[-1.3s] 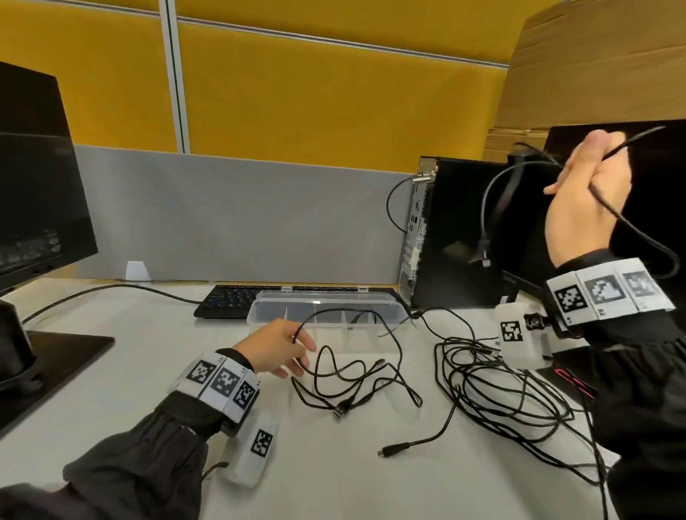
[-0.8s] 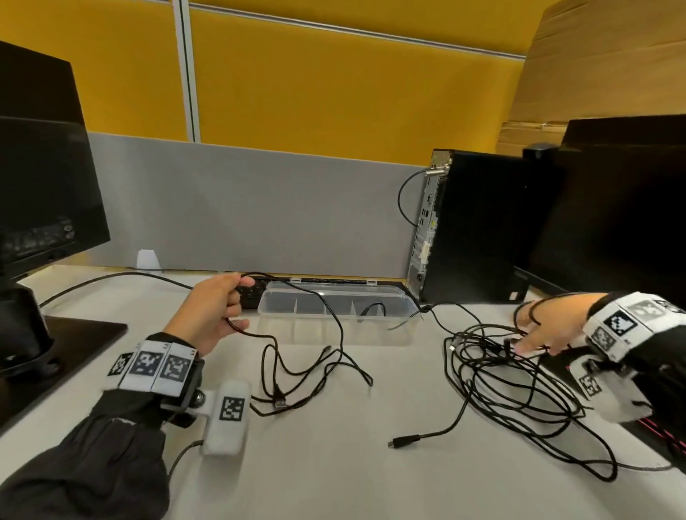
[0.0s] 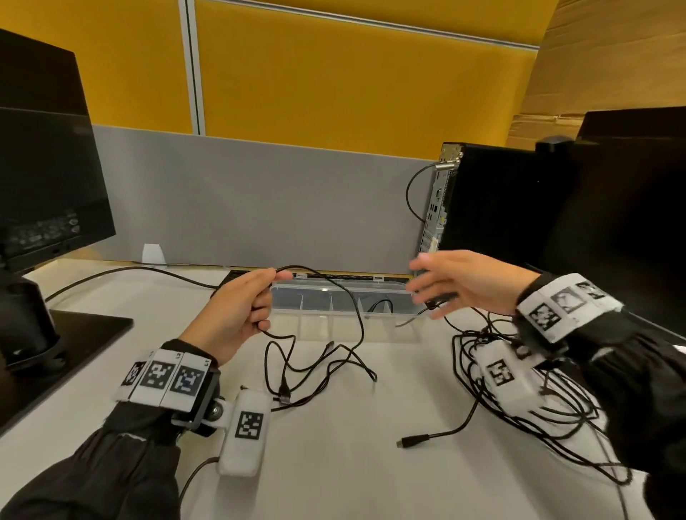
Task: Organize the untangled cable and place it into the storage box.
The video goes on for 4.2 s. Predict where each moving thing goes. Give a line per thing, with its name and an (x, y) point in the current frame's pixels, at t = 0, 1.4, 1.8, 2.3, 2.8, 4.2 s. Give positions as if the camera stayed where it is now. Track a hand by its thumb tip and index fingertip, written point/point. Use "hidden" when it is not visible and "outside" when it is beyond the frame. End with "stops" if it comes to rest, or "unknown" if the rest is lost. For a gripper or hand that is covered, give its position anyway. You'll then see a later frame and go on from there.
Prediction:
thin black USB cable: (316, 341) (353, 264) (313, 285) (331, 274) (315, 298) (335, 277)
left hand: (273, 268)/(294, 274) (298, 273)/(306, 250) (329, 298)/(332, 304) (294, 292)/(299, 303) (269, 280)/(317, 265) (283, 267)/(289, 282)
right hand: (416, 260)/(408, 266) (394, 198)/(394, 216) (375, 210)/(371, 228) (448, 206)/(436, 217) (400, 216)/(389, 230) (453, 220)/(450, 216)

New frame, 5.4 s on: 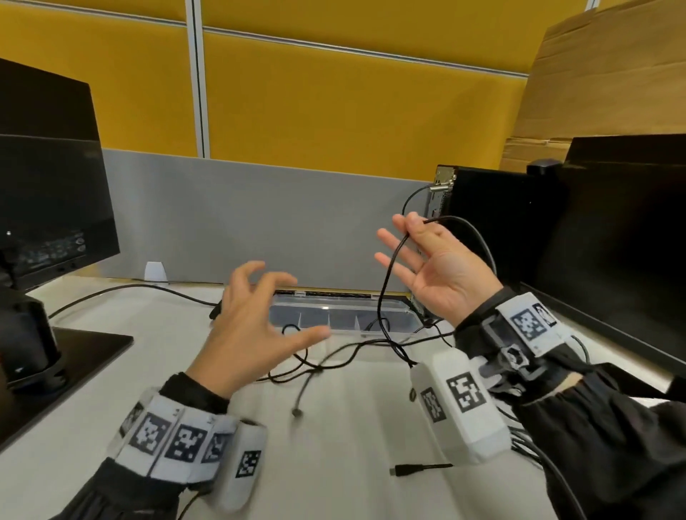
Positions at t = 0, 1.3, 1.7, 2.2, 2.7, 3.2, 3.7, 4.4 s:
thin black USB cable: (384, 322) (362, 271) (345, 338) (342, 226) (364, 251) (329, 296) (344, 329) (288, 348)
left hand: (335, 332)/(305, 291) (291, 242)/(309, 251) (332, 274)/(340, 283) (221, 240)/(202, 260) (215, 254)/(193, 280) (327, 280)/(309, 301) (284, 303)/(288, 328) (254, 290)/(282, 289)
right hand: (407, 219)/(408, 219) (392, 269)/(377, 281) (353, 293)/(361, 293) (498, 205)/(485, 221) (549, 196)/(560, 202) (337, 294)/(349, 321) (433, 296)/(436, 279) (294, 370)/(290, 390)

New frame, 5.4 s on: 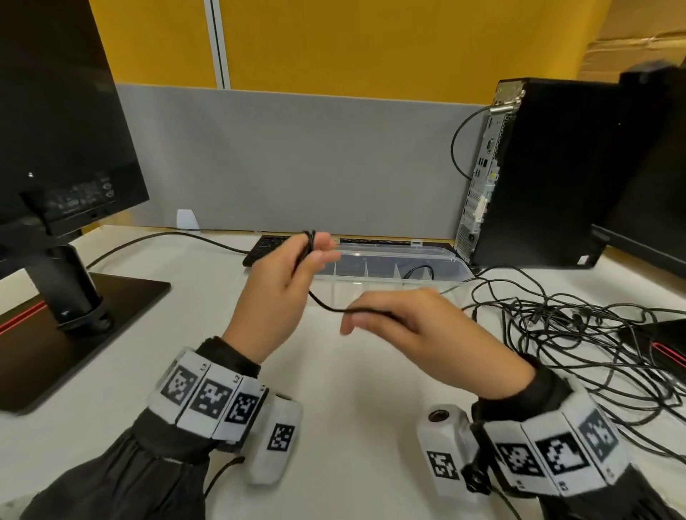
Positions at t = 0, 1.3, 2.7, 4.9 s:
thin black USB cable: (325, 303) (325, 266) (329, 260) (203, 234)
tangled bunch of black cables: (573, 343) (573, 343) (589, 368) (646, 403)
left hand: (318, 250)/(335, 249) (316, 245)/(354, 246) (326, 265)/(316, 287) (213, 223)/(219, 242)
right hand: (346, 314)/(336, 330) (368, 301)/(344, 301) (541, 197)/(529, 209) (650, 256)/(625, 257)

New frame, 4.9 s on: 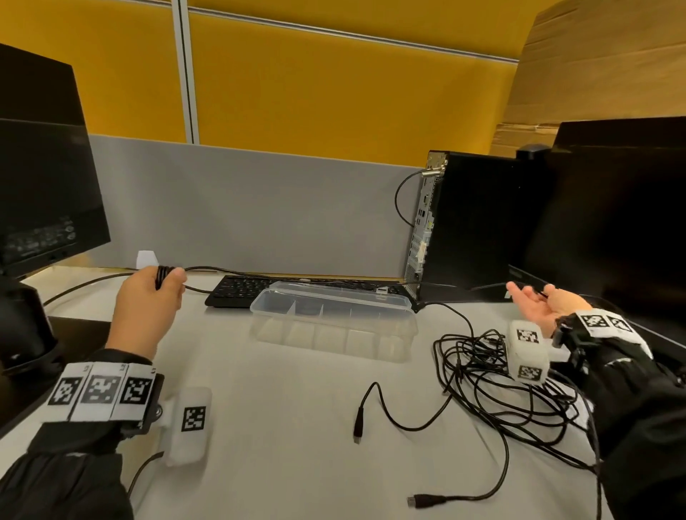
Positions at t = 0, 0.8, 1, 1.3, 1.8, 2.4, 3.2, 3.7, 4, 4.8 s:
thin black USB cable: (171, 276) (241, 278) (240, 268) (299, 313) (316, 322) (274, 312) (311, 310) (282, 297) (312, 313) (289, 295)
left hand: (183, 265)/(187, 283) (221, 265)/(234, 284) (230, 258)/(240, 283) (291, 286)/(303, 324) (342, 320)/(337, 337) (298, 302)/(276, 324) (321, 327)/(334, 328) (270, 262)/(303, 271) (317, 301)/(337, 329) (282, 278)/(310, 273)
right hand: (545, 290)/(530, 291) (382, 373)/(387, 372) (391, 316)/(393, 321) (386, 271)/(389, 271) (339, 309)/(330, 305) (447, 283)/(456, 302) (358, 258)/(356, 270) (299, 354)/(296, 362) (324, 268)/(328, 281) (318, 337)/(315, 347)

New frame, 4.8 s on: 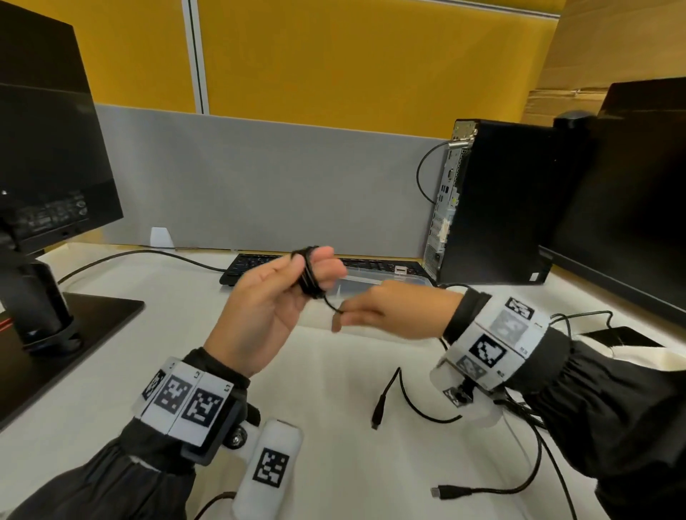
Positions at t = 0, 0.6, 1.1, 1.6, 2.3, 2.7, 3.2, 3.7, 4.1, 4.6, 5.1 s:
thin black USB cable: (309, 274) (326, 285) (245, 243) (242, 249) (324, 284) (291, 269) (273, 262) (276, 263) (304, 280) (271, 246) (297, 283)
left hand: (302, 257)/(331, 252) (334, 282)/(345, 307) (217, 221)/(251, 215) (218, 232)/(243, 221) (331, 270)/(349, 282) (288, 246)/(313, 253) (278, 245)/(295, 263) (263, 238)/(292, 250) (292, 254)/(316, 275) (271, 249)/(289, 223) (311, 297)/(325, 298)
right hand: (339, 319)/(334, 329) (390, 235)/(402, 256) (371, 334)/(384, 354) (344, 358)/(350, 369) (360, 246)/(356, 264) (333, 317)/(341, 336) (403, 227)/(410, 252) (390, 276)/(386, 259) (352, 235)/(360, 246) (313, 299)/(311, 319) (329, 209)/(328, 227)

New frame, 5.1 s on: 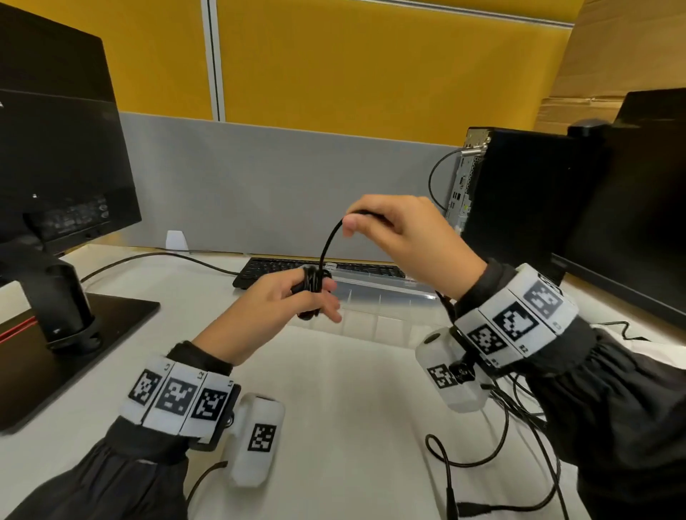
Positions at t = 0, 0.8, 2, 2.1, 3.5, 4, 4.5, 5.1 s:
thin black USB cable: (313, 287) (323, 301) (320, 272) (294, 255) (344, 307) (344, 301) (340, 294) (332, 296)
left hand: (327, 301)/(339, 303) (324, 329)/(351, 305) (315, 267)/(343, 257) (290, 249)/(311, 232) (345, 292)/(351, 302) (328, 273)/(342, 273) (321, 273)/(347, 270) (315, 274)/(341, 273)
right hand: (345, 215)/(343, 233) (329, 285)/(344, 287) (365, 292)/(377, 306) (347, 318)/(353, 332) (346, 302)/(333, 298) (374, 288)/(364, 293) (367, 272)/(354, 268) (347, 286)/(341, 275)

